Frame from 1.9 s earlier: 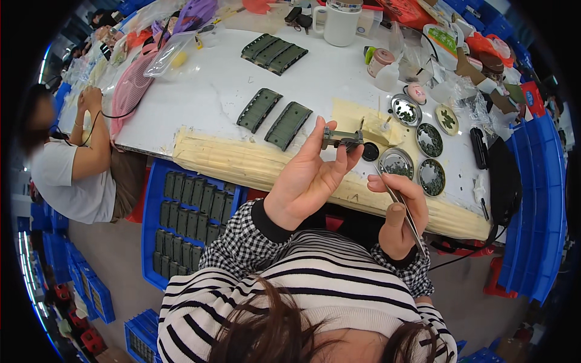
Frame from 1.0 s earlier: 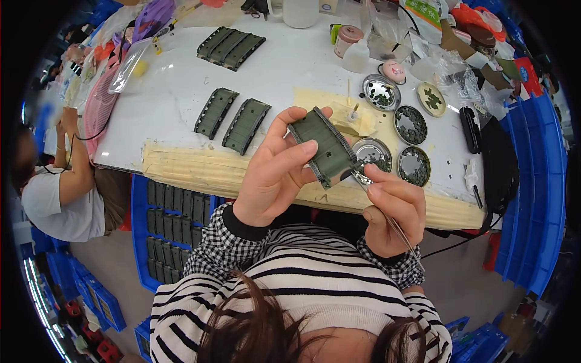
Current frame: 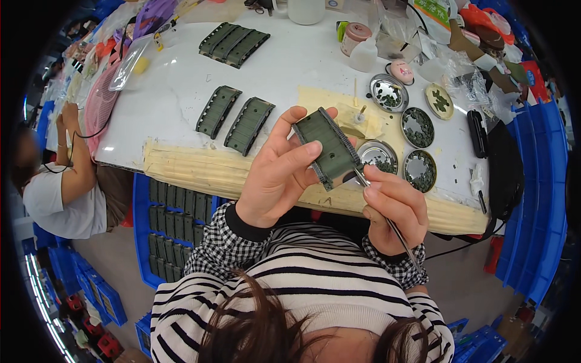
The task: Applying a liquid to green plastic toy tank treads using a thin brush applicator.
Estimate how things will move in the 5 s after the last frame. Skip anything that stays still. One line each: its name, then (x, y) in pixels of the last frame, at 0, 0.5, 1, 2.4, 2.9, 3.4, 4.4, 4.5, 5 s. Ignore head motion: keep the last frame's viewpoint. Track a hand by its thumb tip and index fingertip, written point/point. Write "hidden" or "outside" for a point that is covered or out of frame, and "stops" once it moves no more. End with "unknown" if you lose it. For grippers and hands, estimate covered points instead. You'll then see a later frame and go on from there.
green plastic toy tank hull: (327, 148) (324, 150) (320, 151) (309, 179) (318, 178) (314, 175) (322, 184) (322, 185) (324, 189)
metal tweezers: (389, 221) (388, 224) (397, 193) (428, 120) (420, 188) (362, 224) (356, 213) (349, 220) (364, 225)
left hand: (315, 145)/(314, 107) (312, 147)/(310, 109) (312, 153)/(305, 111) (313, 193)/(314, 161) (322, 185)/(322, 142) (321, 179)/(326, 175) (321, 196)/(321, 146) (321, 198)/(321, 147) (327, 201)/(322, 149)
right hand: (354, 207)/(364, 189) (352, 210)/(360, 191) (356, 202)/(379, 182) (425, 124)/(431, 119) (387, 168)/(388, 158) (338, 185)/(339, 175) (359, 179)/(355, 162) (359, 185)/(353, 164) (355, 186)/(352, 168)

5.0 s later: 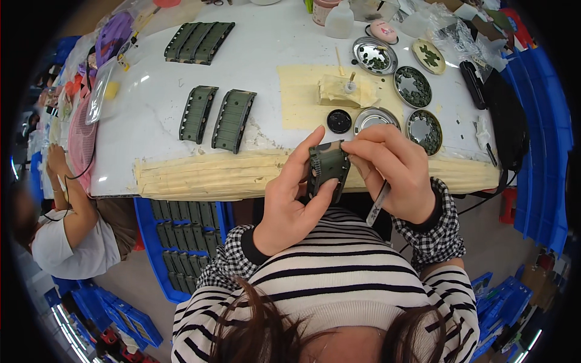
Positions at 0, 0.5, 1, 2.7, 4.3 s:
metal tweezers: (379, 202) (442, 136) (427, 125) hidden (561, 174)
left hand: (333, 183)/(317, 128) (328, 176)/(311, 122) (329, 181)/(338, 161) (328, 173)/(330, 170) (327, 171)/(330, 169)
right hand: (361, 161)/(353, 143) (431, 129)/(433, 119) (424, 120)/(429, 118) (527, 293)/(532, 286) (480, 121)/(481, 117)

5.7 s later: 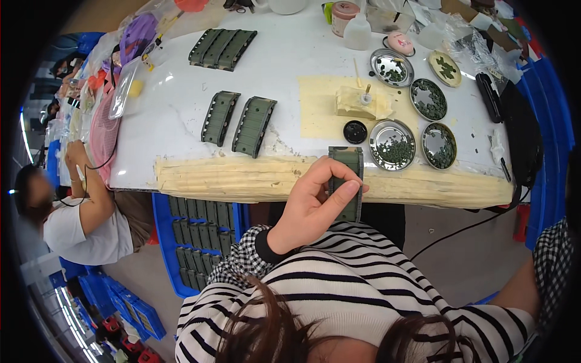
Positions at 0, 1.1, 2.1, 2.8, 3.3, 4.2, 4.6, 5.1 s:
metal tweezers: hidden (559, 216) (419, 300) (436, 136) (429, 204) (396, 214) (406, 207) (391, 213)
left hand: (351, 187)/(353, 185) (353, 190)/(356, 187) (340, 191)/(342, 188) (348, 180)/(350, 179) (357, 181)/(360, 180) (350, 176)/(355, 171) (354, 188)/(350, 140) (351, 192)/(355, 139)

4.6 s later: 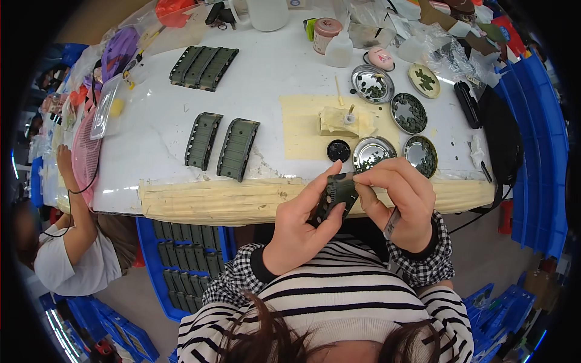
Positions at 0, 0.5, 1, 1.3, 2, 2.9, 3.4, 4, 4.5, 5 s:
green plastic toy tank hull: (335, 198) (333, 204) (337, 204) (338, 198) (314, 200) (321, 210) (320, 209) (320, 193) (317, 199) (316, 199)
metal tweezers: (392, 222) (378, 230) (378, 234) (407, 223) (420, 138) (411, 168) (412, 166) (386, 131) (405, 175) (402, 177)
thin brush applicator: (350, 111) (350, 111) (350, 111) (350, 111) (363, 114) (353, 155) (353, 152) (356, 114) (347, 167) (344, 169)
left hand: (340, 207)/(334, 160) (337, 211)/(339, 161) (335, 217)/(340, 164) (338, 210)/(338, 160) (303, 177)/(322, 157) (308, 181)/(335, 164) (307, 181)/(335, 163) (302, 177)/(322, 148) (334, 209)/(333, 162) (331, 209)/(332, 163)
right hand: (360, 187)/(364, 176) (353, 189)/(352, 178) (356, 197)/(349, 181) (369, 188)/(365, 171) (381, 116)/(381, 105) (369, 149)/(364, 145) (369, 148)/(365, 144) (369, 115)/(369, 107) (359, 152)/(358, 146) (357, 153)/(354, 148)

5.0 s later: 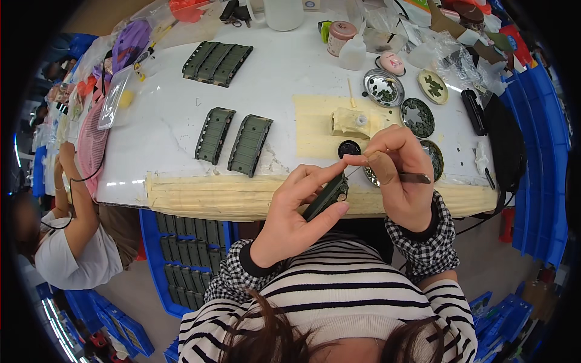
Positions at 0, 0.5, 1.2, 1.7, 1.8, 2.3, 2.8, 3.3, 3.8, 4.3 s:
green plastic toy tank hull: (327, 197) (323, 193) (319, 202) (320, 207) (320, 207) (295, 177) (274, 142) stops
green plastic toy tank hull: (193, 59) (193, 59) (193, 59) (193, 59) (193, 59) (193, 59) (193, 59) (195, 61) (155, 48) (286, 200)
metal tweezers: (412, 178) (387, 131) (408, 204) (403, 207) (402, 209) (430, 188) (433, 191) (446, 201) (475, 191) (438, 175)
thin brush applicator: (358, 168) (367, 113) stops
left hand: (341, 208)/(343, 162) (298, 167)/(333, 152) (299, 167)/(342, 160) (303, 173)/(344, 166) (304, 173)/(343, 167) (314, 187)/(284, 148) (279, 151)/(255, 119) (191, 54)/(183, 61) (144, 52)/(151, 49) (294, 219)/(292, 167)
right hand: (370, 153)/(367, 148) (381, 123)/(376, 105) (380, 213)/(382, 181) (376, 212)/(374, 190) (376, 213)/(375, 193) (398, 194)/(407, 169) (406, 194)/(414, 175) (427, 199)/(433, 184) (462, 176)/(464, 166) (426, 164)/(418, 141)

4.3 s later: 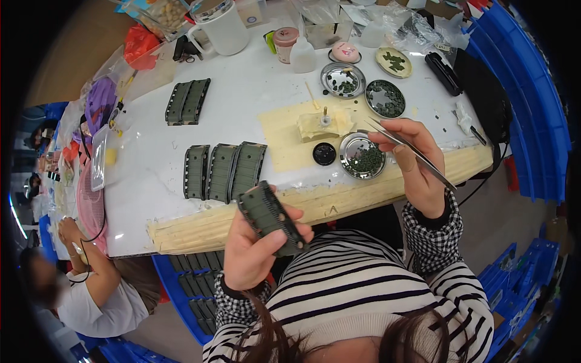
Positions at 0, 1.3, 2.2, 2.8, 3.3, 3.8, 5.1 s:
green plastic toy tank hull: (271, 219) (310, 197) (323, 198) (331, 204) (330, 204) (289, 195) (271, 197)
metal tweezers: (413, 152) (401, 139) (410, 164) (391, 168) (384, 164) (386, 150) (376, 188)
left hand: (282, 234)/(270, 186) (304, 193)/(315, 185) (311, 184)/(330, 191) (315, 182)/(332, 200) (313, 184)/(328, 202) (296, 200)/(246, 158) (275, 190)/(269, 169)
right hand: (396, 145)/(384, 123) (378, 138)/(372, 138) (373, 165)/(367, 156) (368, 176)/(349, 175) (366, 169)/(344, 176) (361, 146)/(347, 150) (347, 193)/(331, 190)

